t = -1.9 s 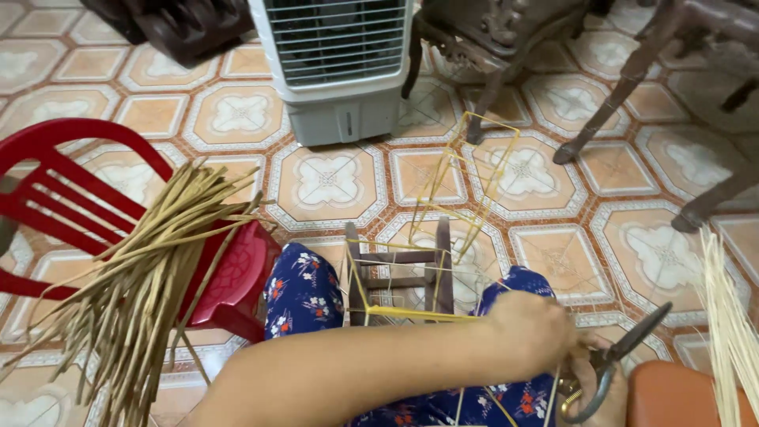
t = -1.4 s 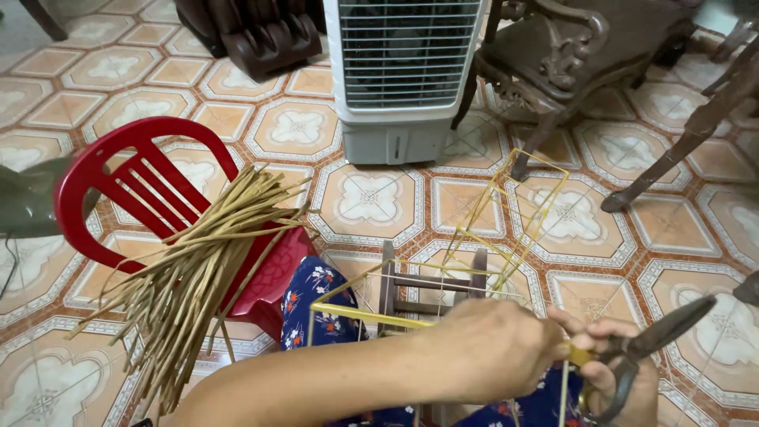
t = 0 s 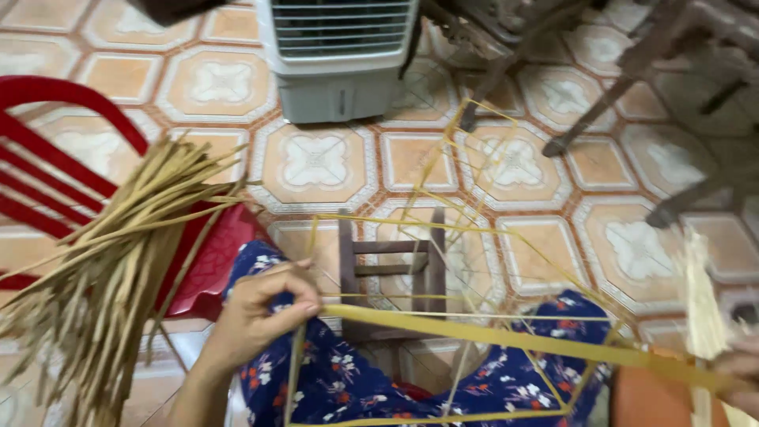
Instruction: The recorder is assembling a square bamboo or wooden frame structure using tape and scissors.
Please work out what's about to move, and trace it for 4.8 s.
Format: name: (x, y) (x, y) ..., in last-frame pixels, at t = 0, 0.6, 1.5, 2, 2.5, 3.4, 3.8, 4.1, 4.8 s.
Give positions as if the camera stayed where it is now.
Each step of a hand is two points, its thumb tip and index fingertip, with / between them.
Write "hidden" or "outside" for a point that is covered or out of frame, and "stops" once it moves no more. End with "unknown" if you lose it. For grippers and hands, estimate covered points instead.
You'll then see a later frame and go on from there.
yellow-taped rectangular wire frame: (445, 326) (447, 315) (431, 311) (430, 288) (422, 290) (478, 230) (479, 225) (477, 234) (465, 235)
roll of yellow tape: hidden (673, 338) hidden hidden hidden (453, 286) (467, 281) (467, 277) (470, 261)
large dark metal scissors: hidden (704, 332) hidden hidden (653, 326) (483, 259) (468, 250) (479, 245) (487, 341)
left hand: (315, 306)/(311, 306) (293, 327)/(293, 320) (459, 318)/(437, 317) (539, 332)/(536, 317) (605, 340)/(590, 322) (407, 290)/(402, 290) (411, 293)/(410, 255) (423, 298)/(440, 281) (417, 289)/(438, 272)

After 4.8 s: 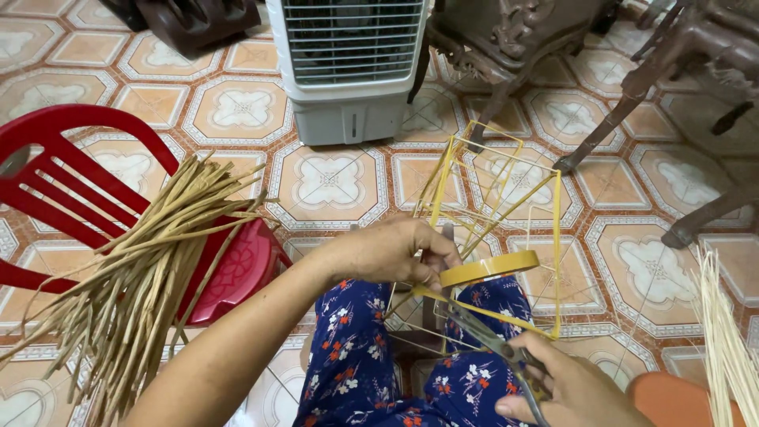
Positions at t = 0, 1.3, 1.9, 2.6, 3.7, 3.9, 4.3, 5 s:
yellow-taped rectangular wire frame: (484, 243) (482, 243) (480, 243) (502, 238) (468, 307) (464, 318) (477, 309) (477, 309)
roll of yellow tape: (489, 268) (484, 252) (338, 136) (263, 179) (354, 299) (375, 322) (317, 298) (522, 334)
large dark metal scissors: (504, 350) (477, 332) (407, 287) (576, 188) (637, 254) (611, 231) (691, 254) (646, 333)
left hand: (438, 293)/(458, 278) (441, 288)/(453, 265) (356, 191)/(351, 174) (283, 212)/(278, 201) (375, 336)/(373, 318) (386, 362)/(383, 341) (333, 346)/(327, 312) (438, 315)/(465, 292)
right hand: (498, 407)/(498, 358) (459, 379)/(477, 330) (435, 308)/(431, 279) (554, 203)/(565, 183) (575, 253)/(601, 242) (551, 237)/(575, 222) (617, 252)/(642, 237) (613, 359)/(578, 307)

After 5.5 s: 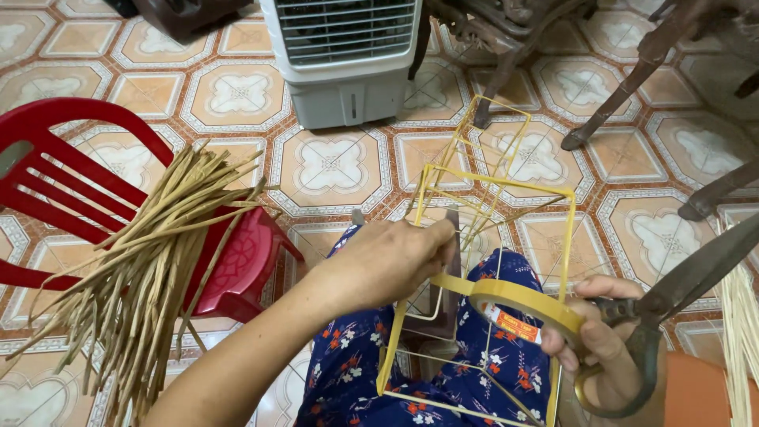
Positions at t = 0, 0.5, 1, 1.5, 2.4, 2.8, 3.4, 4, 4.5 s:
roll of yellow tape: (525, 313) (539, 320) (626, 333) (567, 316) (595, 321) (574, 303) (603, 305) (610, 307) (623, 306)
large dark metal scissors: (650, 308) (656, 297) (739, 320) (647, 313) (669, 333) (724, 395) (547, 372) (562, 357) (559, 344)
left hand: (441, 267)/(442, 257) (456, 281)/(457, 272) (454, 284)/(447, 271) (518, 309)/(536, 285) (570, 311)/(597, 306) (541, 299)/(558, 290) (549, 302)/(573, 296) (557, 304)/(581, 295) (562, 303)/(586, 296)
right hand: (596, 324)/(587, 286) (629, 322)/(600, 285) (679, 337)/(679, 304) (606, 320)/(606, 294) (617, 330)/(634, 303) (628, 382)/(677, 348) (535, 400)/(514, 360) (575, 385)/(521, 349) (567, 353)/(525, 334)

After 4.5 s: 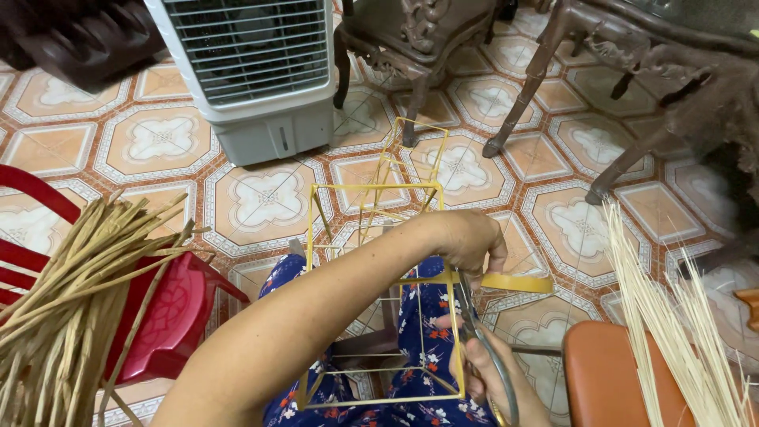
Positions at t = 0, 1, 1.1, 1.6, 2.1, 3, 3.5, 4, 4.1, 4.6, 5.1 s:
yellow-taped rectangular wire frame: (379, 294) (379, 294) (379, 294) (379, 294) (379, 294) (396, 269) stops
roll of yellow tape: (517, 283) (257, 315) (282, 357) outside (418, 404) (529, 396) (504, 363) (478, 364) (482, 366) (513, 363) (512, 364)
large dark metal scissors: (472, 330) (508, 282) (554, 307) (528, 353) (506, 391) (594, 424) (552, 376) (532, 369) (531, 369) (547, 358) (599, 403)
left hand: (469, 290)/(488, 280) (253, 391)/(255, 365) outside/(265, 404) outside/(298, 397) (284, 375)/(278, 356) (322, 376)/(325, 353) (326, 388)/(329, 361) (407, 423)/(429, 371) (448, 406)/(453, 377) (493, 362)/(503, 335) (478, 382)/(501, 364)
right hand: (475, 336)/(446, 326) (479, 281)/(483, 270) (496, 310)/(501, 293) (496, 413)/(473, 397) (459, 418)/(458, 379) outside/(555, 378) (517, 387)/(523, 342) (500, 381)/(506, 340) (496, 383)/(505, 343) (508, 377)/(524, 335) (535, 398)/(575, 364)

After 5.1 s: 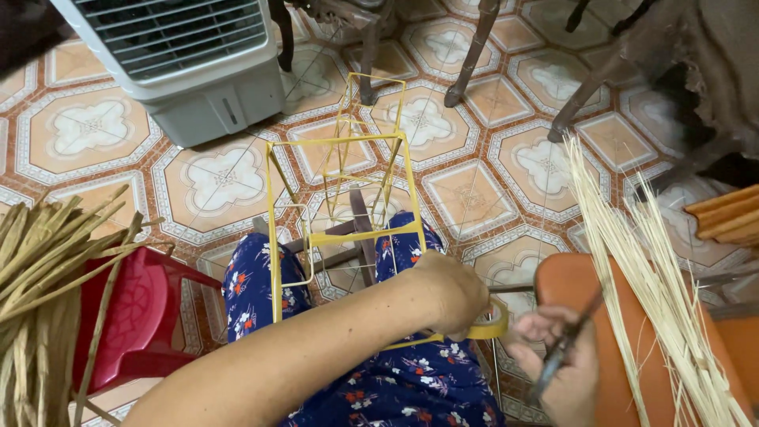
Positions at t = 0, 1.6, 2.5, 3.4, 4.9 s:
yellow-taped rectangular wire frame: (350, 237) (370, 244) (340, 188) (329, 194) (326, 197)
roll of yellow tape: (484, 318) (315, 169) (225, 264) (255, 255) (353, 319)
large dark metal scissors: (567, 342) (493, 307) (420, 149) (394, 111) (399, 309)
left hand: (452, 341)/(473, 320) (320, 240)/(317, 208) (240, 295)/(236, 287) (270, 272)/(267, 267) (278, 305)/(269, 298)
right hand: (508, 346)/(543, 308) (453, 312)/(453, 313) (401, 160)/(397, 151) (374, 120)/(368, 113) (376, 331)/(367, 304)

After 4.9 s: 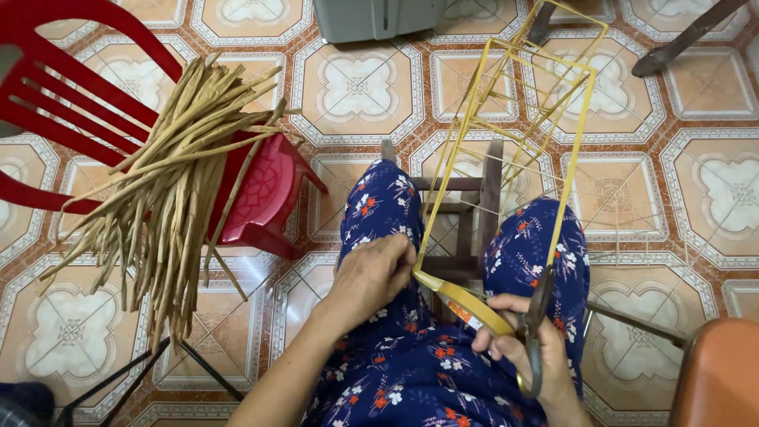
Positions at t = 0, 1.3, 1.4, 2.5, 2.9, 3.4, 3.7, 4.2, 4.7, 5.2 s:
yellow-taped rectangular wire frame: (504, 172) (523, 182) (522, 178) (523, 187) (513, 179) (506, 177) (506, 177) (506, 177) (496, 172) (530, 210)
roll of yellow tape: (474, 311) (585, 347) (586, 347) (569, 314) (588, 332) (594, 329) (595, 332) (652, 301) (374, 176) (366, 144)
large dark metal scissors: (534, 326) (598, 350) (603, 355) (595, 331) (622, 334) (569, 413) (555, 384) (566, 348) (552, 307) outside
left hand: (407, 267)/(403, 258) (426, 269)/(423, 251) (426, 268)/(422, 251) (558, 324)/(541, 295) (570, 318)/(566, 314) (551, 322)/(571, 319) (549, 325)/(572, 320) (588, 322)/(607, 313) (397, 211)/(390, 197) (391, 203)/(380, 174)
right hand: (500, 338)/(494, 301) (580, 361)/(602, 329) (585, 367)/(607, 332) (566, 338)/(596, 312) (584, 342)/(627, 320) outside/(542, 426) (555, 387)/(527, 400) (556, 333)/(534, 339) (525, 295)/(535, 286) (734, 198)/(747, 194)

